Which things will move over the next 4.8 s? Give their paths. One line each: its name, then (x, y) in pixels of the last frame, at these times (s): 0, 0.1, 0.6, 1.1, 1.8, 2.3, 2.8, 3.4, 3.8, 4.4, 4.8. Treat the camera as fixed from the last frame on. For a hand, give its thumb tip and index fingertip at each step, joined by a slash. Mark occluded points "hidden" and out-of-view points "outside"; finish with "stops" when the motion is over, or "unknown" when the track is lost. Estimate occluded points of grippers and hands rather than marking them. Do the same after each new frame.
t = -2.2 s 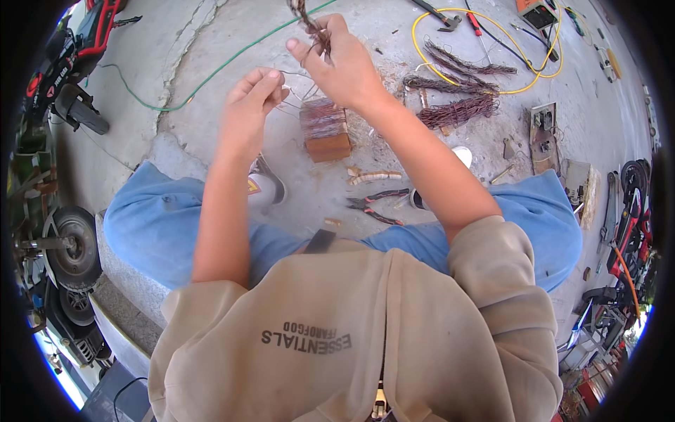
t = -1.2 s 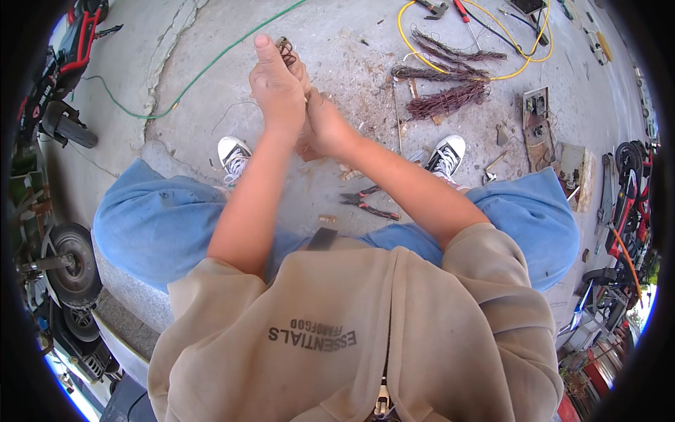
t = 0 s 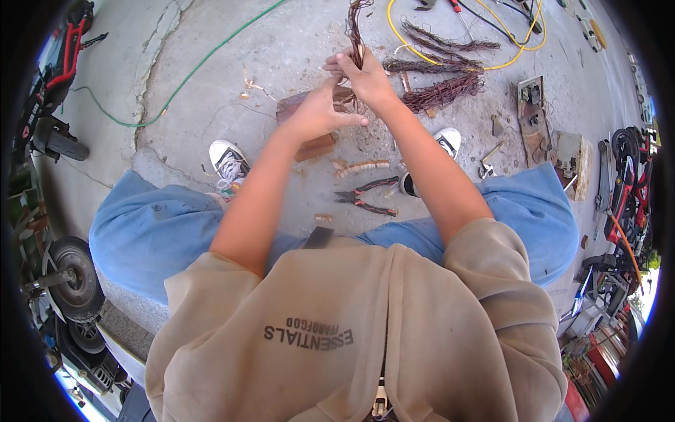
copper wire bundle: (358, 51) (352, 54) (356, 81) (364, 130) (331, 116) (337, 121) (274, 149) (255, 88) (366, 68) (335, 120) (338, 116)
left hand: (365, 117)/(347, 91) (360, 120)/(346, 103) (328, 105)/(320, 100) (285, 127)/(290, 122) (286, 135)/(293, 127) (280, 130)/(290, 135) (281, 142)/(276, 154) (241, 127)/(247, 127) (335, 141)/(320, 118) (283, 136)/(285, 130) (291, 134)/(298, 129)
right hand: (341, 49)/(338, 58) (333, 52)/(328, 64) (349, 85)/(366, 96) (362, 132)/(366, 128) (327, 129)/(323, 116) (345, 125)/(342, 114) (330, 98)/(328, 97) (255, 94)/(261, 96) (360, 83)/(366, 75) (336, 126)/(334, 118) (343, 124)/(340, 112)

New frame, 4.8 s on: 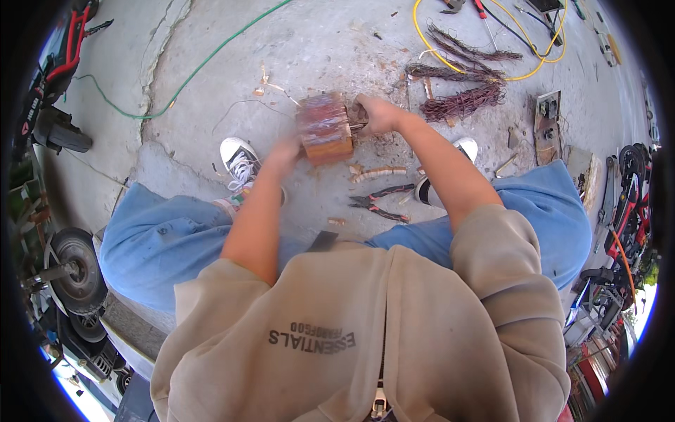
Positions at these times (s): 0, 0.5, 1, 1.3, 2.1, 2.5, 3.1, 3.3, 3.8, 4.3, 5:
copper wire bundle: (356, 118) (351, 114) (255, 122) (285, 91) (375, 75) (382, 106) (349, 121) (363, 126) (353, 115) (294, 151) (254, 128)
left hand: (307, 134)/(314, 128) (296, 126)/(299, 131) (247, 108)/(241, 116) (276, 92)/(267, 82) (376, 120)/(372, 112) (299, 118)/(302, 116) (307, 128)/(316, 125) (309, 130)/(319, 128) (287, 121)/(298, 122) (301, 145)/(296, 148) (239, 140)/(242, 121)
right hand: (361, 127)/(359, 113) (349, 127)/(346, 114) (289, 132)/(272, 82) (282, 108)/(279, 94) (357, 98)/(360, 82) (381, 111)/(382, 103) (345, 132)/(343, 125) (366, 136)/(364, 125) (350, 120)/(347, 116) (354, 78)/(351, 77) (254, 157)/(258, 143)

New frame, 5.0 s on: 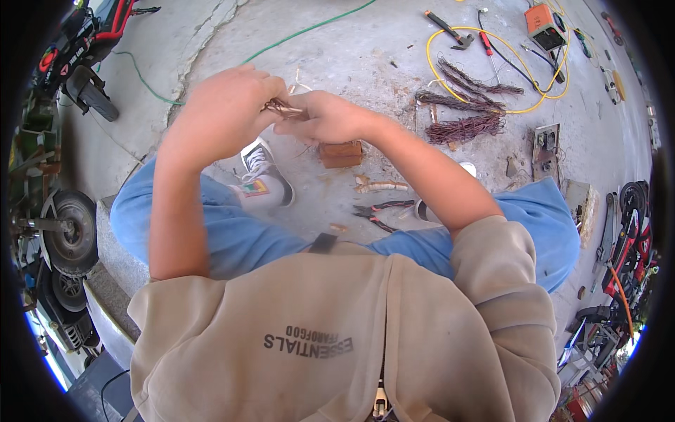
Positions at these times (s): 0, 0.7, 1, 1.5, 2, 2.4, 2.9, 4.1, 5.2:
copper wire bundle: (285, 109) (344, 88) (384, 81) (375, 146) (362, 137) (369, 133) (304, 136) (342, 49) (322, 112)
rusty ring-shaped transformer core: (340, 146) (340, 146) (340, 146) (340, 146) (337, 137) (339, 138) (339, 137) (343, 132) (343, 132)
left hand: (273, 110)/(279, 97) (317, 95)/(320, 109) (308, 83)/(314, 82) (319, 140)/(323, 137) (321, 142)/(324, 135) (312, 140)/(315, 139) (283, 129)/(278, 123) (235, 127)/(239, 157) (326, 127)/(356, 86)
right hand: (279, 134)/(283, 128) (341, 121)/(351, 86) (371, 96)/(375, 109) (378, 156)/(387, 150) (362, 147)/(363, 138) (371, 143)/(368, 130) (363, 140)/(364, 135) (313, 38)/(316, 63) (295, 148)/(281, 139)

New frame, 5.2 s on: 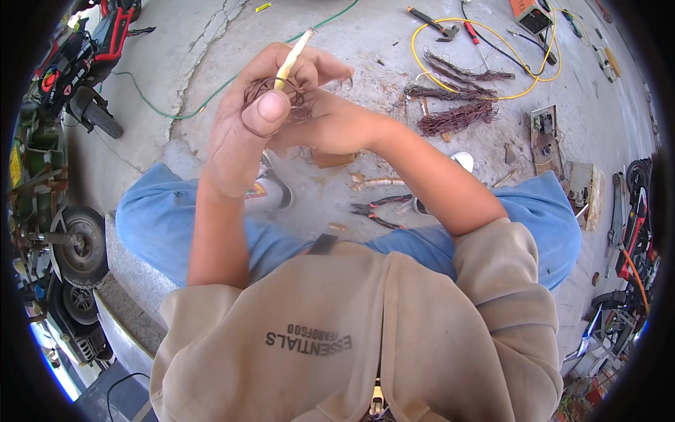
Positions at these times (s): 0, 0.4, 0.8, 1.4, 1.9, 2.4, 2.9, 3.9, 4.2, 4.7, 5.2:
copper wire bundle: (287, 103) (249, 120) (265, 79) (416, 130) (403, 82) (394, 143) (360, 138) (254, 129) (227, 107) (316, 95) (338, 102)
rusty ring-shaped transformer core: (332, 154) (332, 154) (332, 154) (332, 154) (332, 154) (332, 154) (326, 120) (331, 138) stops
left hand: (261, 103)/(311, 76) (200, 64)/(223, 97) (192, 33)/(226, 35) (359, 142)/(361, 132) (379, 157)/(383, 136) (305, 135)/(304, 134) (307, 137)/(316, 136) (244, 139)/(241, 128) (217, 123)/(209, 109) (313, 98)/(313, 91) (335, 108)/(313, 98)
right hand: (272, 141)/(262, 135) (261, 150)/(278, 150) (278, 101)/(301, 95) (438, 135)/(444, 131) (387, 74)/(388, 88) (405, 156)/(413, 150) (374, 142)/(375, 140) (348, 115)/(344, 94) (316, 134)/(318, 118) (329, 119)/(335, 95) (340, 114)/(348, 104)

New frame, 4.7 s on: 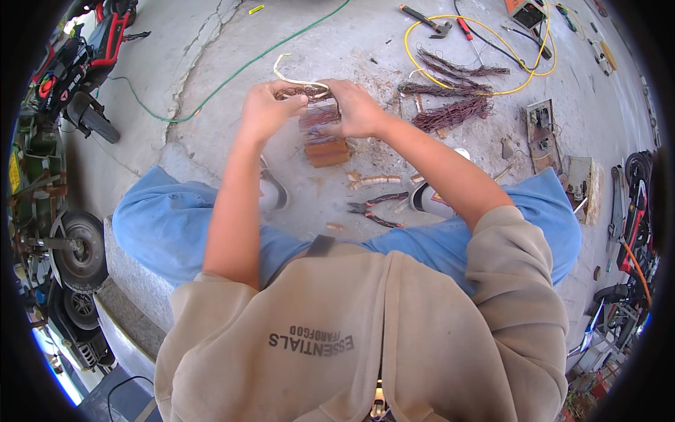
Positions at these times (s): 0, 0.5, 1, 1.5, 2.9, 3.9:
copper wire bundle: (308, 94) (330, 101) (377, 107) (362, 137) (273, 141) (302, 49)
left hand: (304, 97)/(304, 90) (326, 107)/(305, 97) (347, 92)/(335, 89) (303, 143)/(306, 141) (260, 134)/(246, 140) (265, 112)/(253, 127)
right hand: (321, 118)/(327, 94) (333, 113)/(341, 102) (377, 121)/(387, 121) (367, 146)/(373, 142) (337, 114)/(331, 95) (277, 66)/(296, 71)

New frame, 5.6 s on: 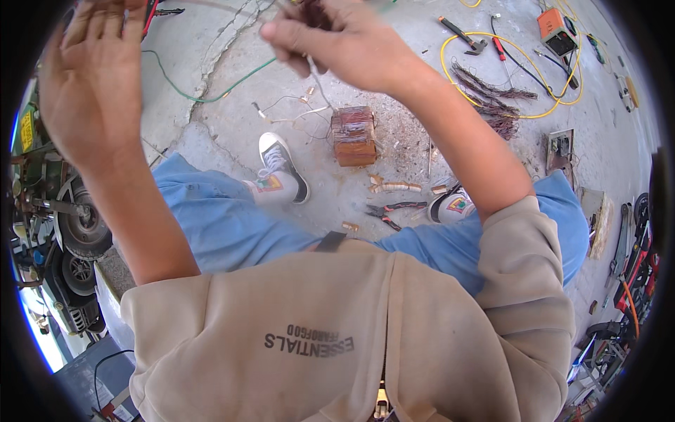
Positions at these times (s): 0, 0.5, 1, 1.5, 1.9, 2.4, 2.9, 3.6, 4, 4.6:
copper wire bundle: (314, 15) (450, 18) outside outside (397, 47) (401, 107) (414, 78) (429, 130) (418, 135) (438, 133)
left hand: (89, 14)/outside (340, 96)/(331, 92) (230, 25)/(233, 32) outside (392, 16)/outside (396, 145)/(391, 139) (416, 105)/(395, 85) (423, 147)/(399, 154) (408, 146)/(397, 144) (353, 97)/(342, 90)
right hand: (258, 39)/(270, 61) outside outside (436, 6)/(445, 24) (377, 66)/(394, 76) (421, 114)/(425, 95) (432, 96)/(438, 83) (446, 133)/(450, 116) (432, 145)/(448, 145) (435, 142)/(450, 141)

